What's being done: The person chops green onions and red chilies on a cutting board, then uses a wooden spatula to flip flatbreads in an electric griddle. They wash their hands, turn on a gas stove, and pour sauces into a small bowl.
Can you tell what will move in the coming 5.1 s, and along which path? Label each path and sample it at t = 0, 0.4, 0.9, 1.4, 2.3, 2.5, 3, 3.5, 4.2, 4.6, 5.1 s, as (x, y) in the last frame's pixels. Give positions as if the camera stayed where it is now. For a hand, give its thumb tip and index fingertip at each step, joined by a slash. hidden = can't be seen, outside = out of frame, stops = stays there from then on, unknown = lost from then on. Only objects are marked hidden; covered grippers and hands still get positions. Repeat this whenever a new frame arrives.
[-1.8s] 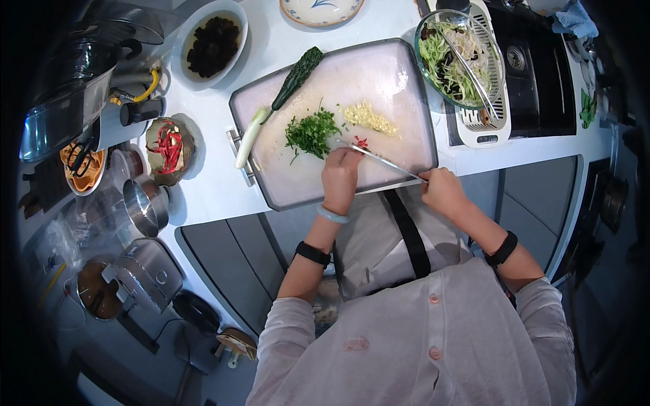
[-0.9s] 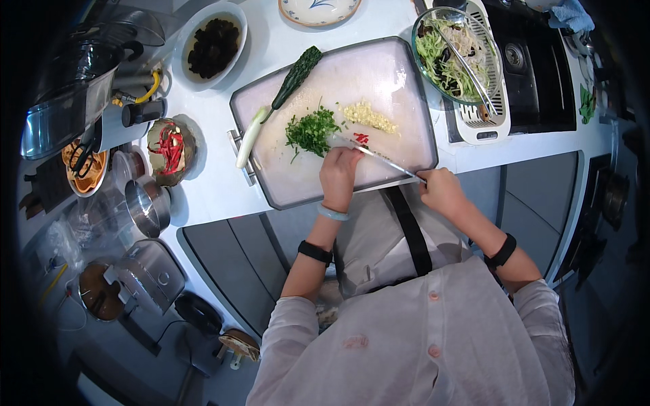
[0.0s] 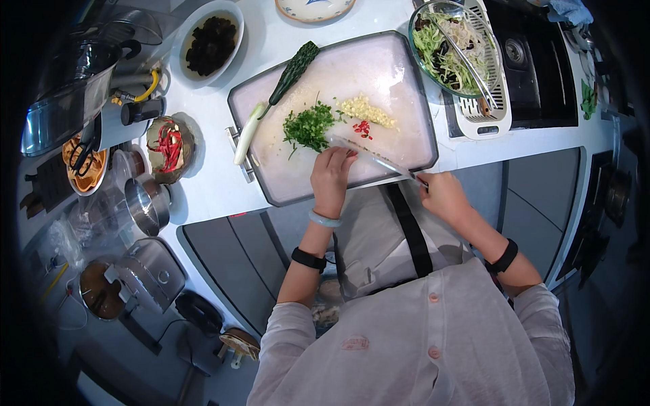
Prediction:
steel cleaver with dark handle: (380, 160) (388, 170) (379, 154) (370, 160) (392, 163) (391, 166) (388, 158) (389, 170) (378, 162) (386, 170) (377, 164)
right hand: (424, 188)/(424, 187) (435, 197)/(434, 194) (421, 184)/(420, 181) (416, 186)/(415, 184) (433, 191)/(429, 183) (435, 192)/(434, 188) (428, 182)/(426, 181) (433, 194)/(433, 189) (422, 188)/(421, 186) (431, 197)/(428, 194) (423, 191)/(419, 187)

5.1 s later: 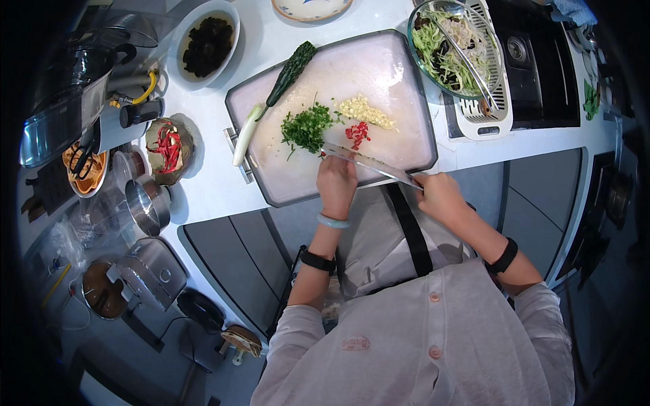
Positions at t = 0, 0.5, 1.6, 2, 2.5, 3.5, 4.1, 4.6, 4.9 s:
steel cleaver with dark handle: (376, 165) (376, 169) (295, 188) (281, 173) (283, 181) stops
red chili peppers: (353, 149) (353, 150) (363, 130) stops
metal ladle with wooden handle: hidden hidden (484, 82) (484, 82) (484, 82) (442, 41) (568, 104) (609, 115) (598, 107)
left hand: (348, 162)/(346, 161) (351, 159)/(344, 163) (235, 196)/(227, 186) (239, 202)/(234, 192) (292, 163)/(291, 159) (449, 75)/(436, 77) (542, 135)/(531, 124) (580, 141)/(582, 136) (578, 135)/(565, 121)
right hand: (422, 192)/(418, 188) (422, 196)/(421, 193) (328, 197)/(319, 180) (294, 172)/(294, 168) (440, 183)/(446, 167) (534, 175)/(531, 165) (575, 57)/(573, 47) (566, 30)/(563, 22) (569, 43)/(566, 31)

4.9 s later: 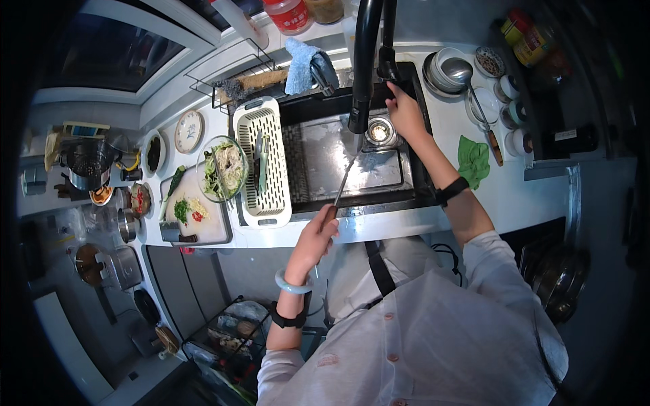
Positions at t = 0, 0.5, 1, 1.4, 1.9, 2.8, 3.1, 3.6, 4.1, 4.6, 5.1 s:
metal ladle with wooden handle: (344, 183) (338, 194) (346, 190) (330, 196) (500, 350) hidden hidden hidden hidden hidden hidden
black faucet handle: (391, 79) (387, 89) (382, 70) (409, 109) (473, 252) hidden hidden hidden hidden hidden hidden
wooden spatula: hidden hidden hidden hidden hidden hidden (163, 332) (163, 332) (163, 332) (163, 330) (140, 317)
left hand: (334, 222)/(332, 208) (324, 236)/(317, 217) (325, 222)/(326, 212) (311, 201)/(319, 200) (440, 341)/(462, 325) (372, 307)/(374, 294) (244, 317)/(242, 305) (190, 330)/(187, 328) (163, 333)/(161, 333) (156, 336)/(156, 337) (149, 329)/(148, 330)
right hand: (389, 102)/(388, 86) (379, 102)/(378, 95) (369, 77)/(370, 78) (383, 194)/(380, 194) (464, 334)/(457, 319) (520, 354)/(524, 349) (527, 305)/(541, 299) (189, 227)/(184, 209) (152, 302)/(150, 299) (161, 327)/(162, 321) (140, 315)/(143, 315)

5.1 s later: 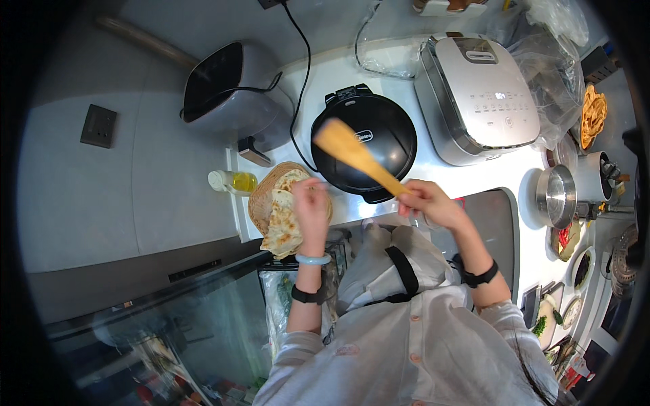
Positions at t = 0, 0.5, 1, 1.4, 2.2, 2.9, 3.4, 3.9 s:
wooden spatula: (364, 162) (451, 182) (421, 175) (396, 163) (385, 159) (336, 199) (388, 77) (352, 108)
black electric griddle lid: (364, 142) (365, 140) (345, 81) (343, 76) (347, 80) (355, 94) (351, 117) (351, 123)
round flatbread: hidden hidden (374, 145) (360, 139) (351, 138) (307, 203) (290, 207) (290, 207)
left hand: (327, 191)/(319, 182) (366, 195)/(370, 188) (320, 79)/(311, 72) (313, 67)/(308, 58) (317, 80)/(315, 68) (327, 98)/(325, 88) (346, 145)/(346, 136) (352, 152)/(345, 145)
right hand: (398, 198)/(393, 200) (466, 220)/(458, 213) (435, 192)/(437, 183) (409, 178)/(411, 172) (386, 169)/(384, 166) (356, 205)/(356, 197) (386, 126)/(393, 109) (376, 142)/(382, 127)

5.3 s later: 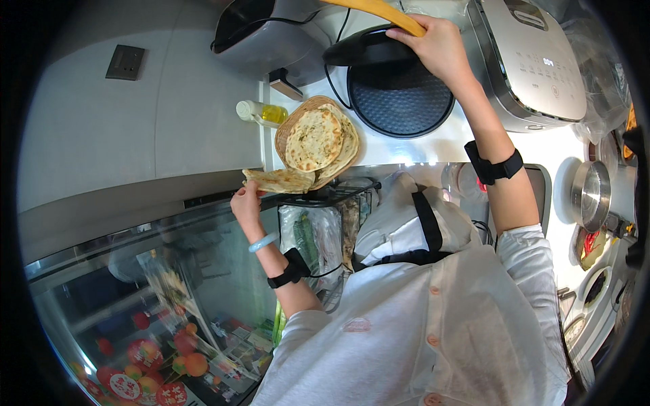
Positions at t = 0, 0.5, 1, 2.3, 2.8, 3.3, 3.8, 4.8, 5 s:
wooden spatula: (378, 9) (385, 122) (410, 136) (339, 18) outside outside hidden (368, 77) (361, 106)
black electric griddle lid: (378, 47) (399, 73) (399, 92) (399, 92) (399, 92) (399, 92) (394, 80) outside outside
large folded flatbread: (278, 181) (254, 170) (302, 98) (399, 58) (417, 50) (466, 43) (509, 71) (417, 62) (404, 90)
left hand: (253, 180)/(257, 190) (212, 187)/(216, 199) (251, 110)/(251, 122) (398, 63)/(387, 74) (387, 83)/(380, 90) (413, 133)/(405, 121) (385, 121)/(388, 117) outside outside
right hand: (387, 34)/(396, 23) (426, 121)/(416, 109) (431, 141)/(428, 129) (399, 52)/(410, 47) (447, 20)/(459, 25) (489, 12)/(500, 21) (549, 45)/(560, 60) (410, 92)/(408, 82) (397, 123)/(396, 116)

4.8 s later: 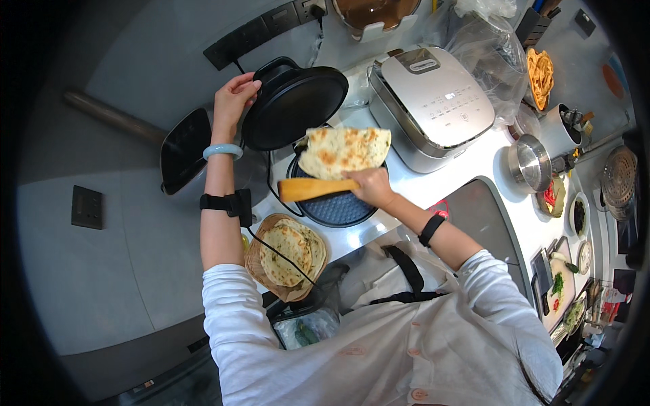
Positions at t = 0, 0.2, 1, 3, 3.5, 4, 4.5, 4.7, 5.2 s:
wooden spatula: (318, 188) (316, 212) (322, 191) (386, 191) (290, 245) (356, 281) hidden hidden hidden
black electric griddle lid: (295, 106) (294, 106) (296, 108) (337, 176) (339, 177) (339, 177) (339, 177) hidden hidden
large folded flatbread: (345, 152) (342, 179) (339, 177) hidden hidden hidden hidden hidden hidden
left hand: (259, 83)/(254, 75) (259, 83)/(255, 76) (262, 87)/(259, 81) (356, 227)/(356, 215) (334, 276)/(334, 274) (365, 257)/(357, 243) (551, 291)/(546, 288) (563, 316)/(553, 319) (566, 357)/(568, 350)
right hand: (350, 182)/(345, 174) (348, 212)/(344, 206) (353, 194)/(344, 178) (403, 211)/(399, 205) (306, 249)/(304, 246) (452, 248)/(459, 232) (516, 369)/(515, 365) (505, 386)/(503, 382) outside/(523, 400)

